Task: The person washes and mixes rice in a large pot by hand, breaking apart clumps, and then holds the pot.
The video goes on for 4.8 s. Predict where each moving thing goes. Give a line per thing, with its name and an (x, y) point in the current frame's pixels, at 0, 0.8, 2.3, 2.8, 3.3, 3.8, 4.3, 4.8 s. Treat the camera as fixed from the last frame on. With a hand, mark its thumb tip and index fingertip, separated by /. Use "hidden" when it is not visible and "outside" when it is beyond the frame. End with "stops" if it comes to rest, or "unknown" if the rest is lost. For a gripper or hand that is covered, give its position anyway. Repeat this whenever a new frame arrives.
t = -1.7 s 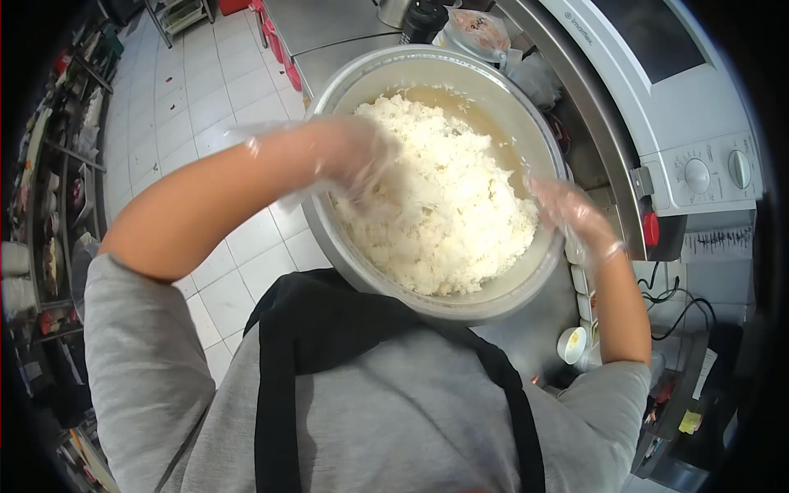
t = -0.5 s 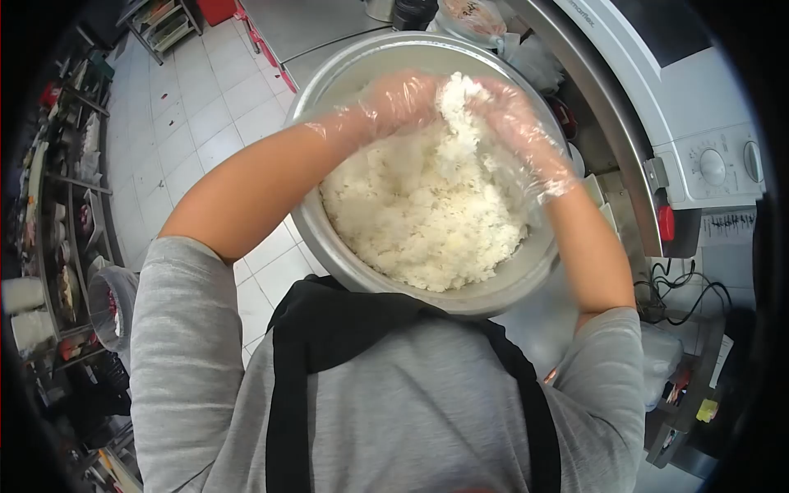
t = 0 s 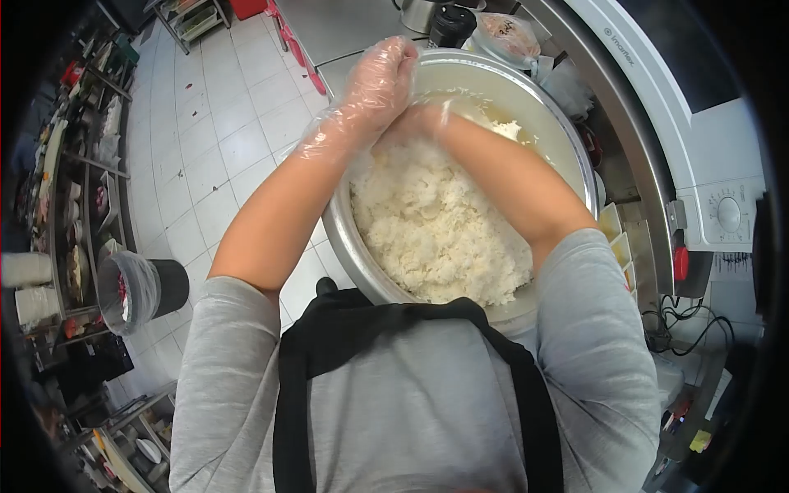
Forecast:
large metal pot: (461, 189) (461, 189) (460, 209) (445, 215) (458, 199) stops
white rice: (441, 216) (467, 219) (447, 237) (440, 232) (460, 234) (458, 215) (447, 211) (449, 229)
left hand: (412, 63)/(411, 57) (439, 270)/(434, 265) (387, 104)/(385, 92) (337, 197)/(330, 179) (385, 152)/(384, 87) (440, 104)/(436, 80) (442, 95)/(428, 84) (463, 178)/(452, 142)
right hand: (370, 155)/(368, 141) (483, 162)/(480, 135) (409, 164)/(424, 145) (462, 248)/(440, 200) (503, 145)/(516, 129) (522, 119)/(506, 131) (489, 106)/(483, 102) (481, 238)/(498, 161)

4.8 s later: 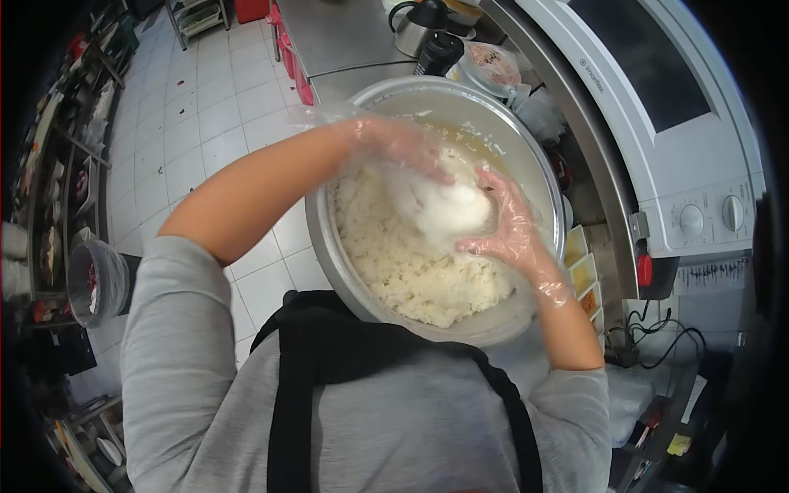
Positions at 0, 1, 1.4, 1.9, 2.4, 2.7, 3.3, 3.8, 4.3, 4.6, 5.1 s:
white rice: (427, 234) (430, 234) (447, 236) (465, 243) (467, 244) (451, 248) stops
left hand: (443, 188)/(434, 157) (425, 169)/(437, 149) (452, 166)/(473, 142) (490, 138)/(488, 143) (485, 161)/(476, 164) (495, 163)/(482, 172) (411, 255)/(443, 211) (474, 112)/(472, 128) (443, 129)/(466, 143) (473, 139)/(481, 155) (473, 183)/(481, 154)
right hand: (457, 243)/(476, 175) (443, 179)/(450, 151) (479, 174)/(478, 150) (490, 167)/(501, 156) (485, 171)/(507, 140) (496, 158)/(490, 149) (454, 243)/(450, 211) (489, 145)/(499, 145) (461, 159)/(485, 125) (487, 148)/(514, 120) (482, 151)/(480, 125)

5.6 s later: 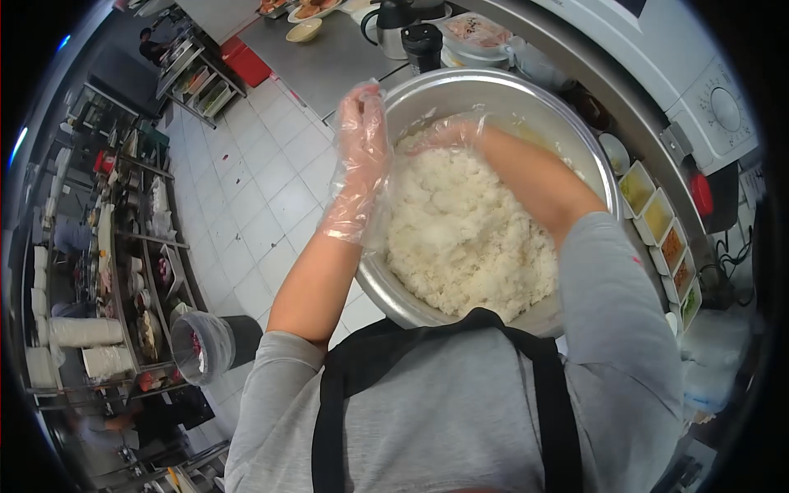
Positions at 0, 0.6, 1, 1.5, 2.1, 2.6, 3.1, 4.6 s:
white rice: (470, 232) (478, 237) (480, 233) (486, 237) (484, 238) (483, 235) (479, 235) (491, 236)
left hand: (375, 97)/(373, 91) (461, 133)/(462, 149) (463, 228)/(473, 198) (487, 169)/(476, 133) (471, 125)/(480, 124) (375, 113)/(382, 98) (447, 120)/(452, 113) (475, 137)/(461, 136)
right hand: (419, 160)/(415, 142) (461, 147)/(456, 125) (486, 122)/(488, 119) (475, 120)/(473, 118) (466, 135)/(481, 93) (402, 251)/(393, 237) (453, 133)/(460, 110) (503, 144)/(490, 121)

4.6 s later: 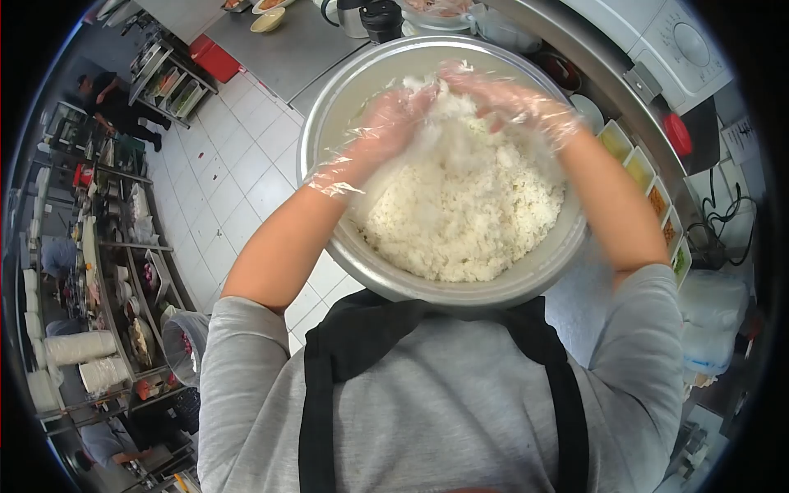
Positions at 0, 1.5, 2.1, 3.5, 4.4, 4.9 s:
white rice: (459, 192) (450, 195) (452, 185) (448, 180) (451, 187) (443, 197)
left hand: (433, 94)/(421, 97) (449, 136)/(436, 99) (380, 212)/(381, 134) (412, 266)/(402, 192) (423, 164)/(429, 113) (359, 76)/(354, 60)
right hand: (461, 97)/(448, 79) (467, 108)/(468, 88) (512, 152)/(520, 137) (504, 266)/(491, 190) (487, 119)/(467, 87) (380, 115)/(377, 115)

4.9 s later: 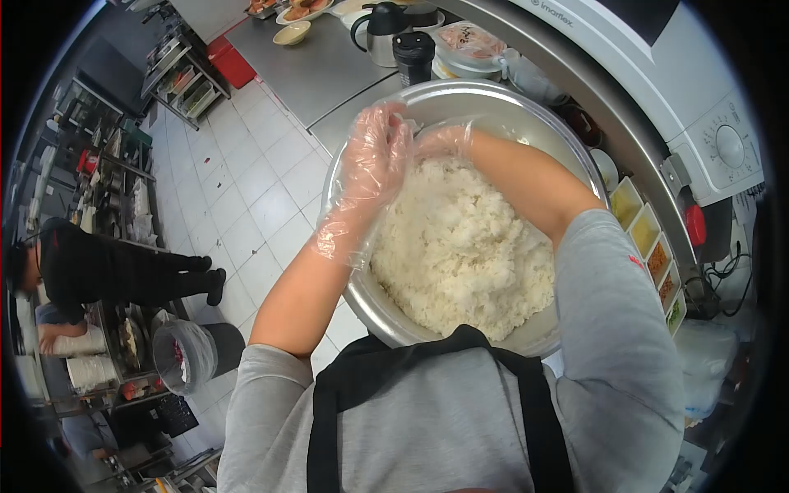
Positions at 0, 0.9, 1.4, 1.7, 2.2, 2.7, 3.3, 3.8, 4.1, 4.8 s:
white rice: (460, 248) (469, 247) (476, 242) (479, 241) (479, 251) (476, 244) (468, 246) (484, 265) (471, 242) (479, 248)
left hand: (405, 130)/(400, 109) (449, 132)/(425, 131) (485, 163)/(460, 162) (503, 186)/(480, 186) (487, 181)/(492, 126) (415, 297)/(426, 250) (458, 227)/(444, 195) (436, 231)/(470, 169) (375, 132)/(361, 99) (358, 162)/(344, 160)
right hand: (407, 158)/(402, 156) (523, 201)/(520, 163) (539, 277)/(555, 208) (503, 241)/(525, 188) (511, 175)/(512, 140) (514, 313)/(481, 266) (491, 163)/(486, 132) (580, 234)/(580, 210) (607, 229)/(619, 219) (590, 261)/(591, 236)

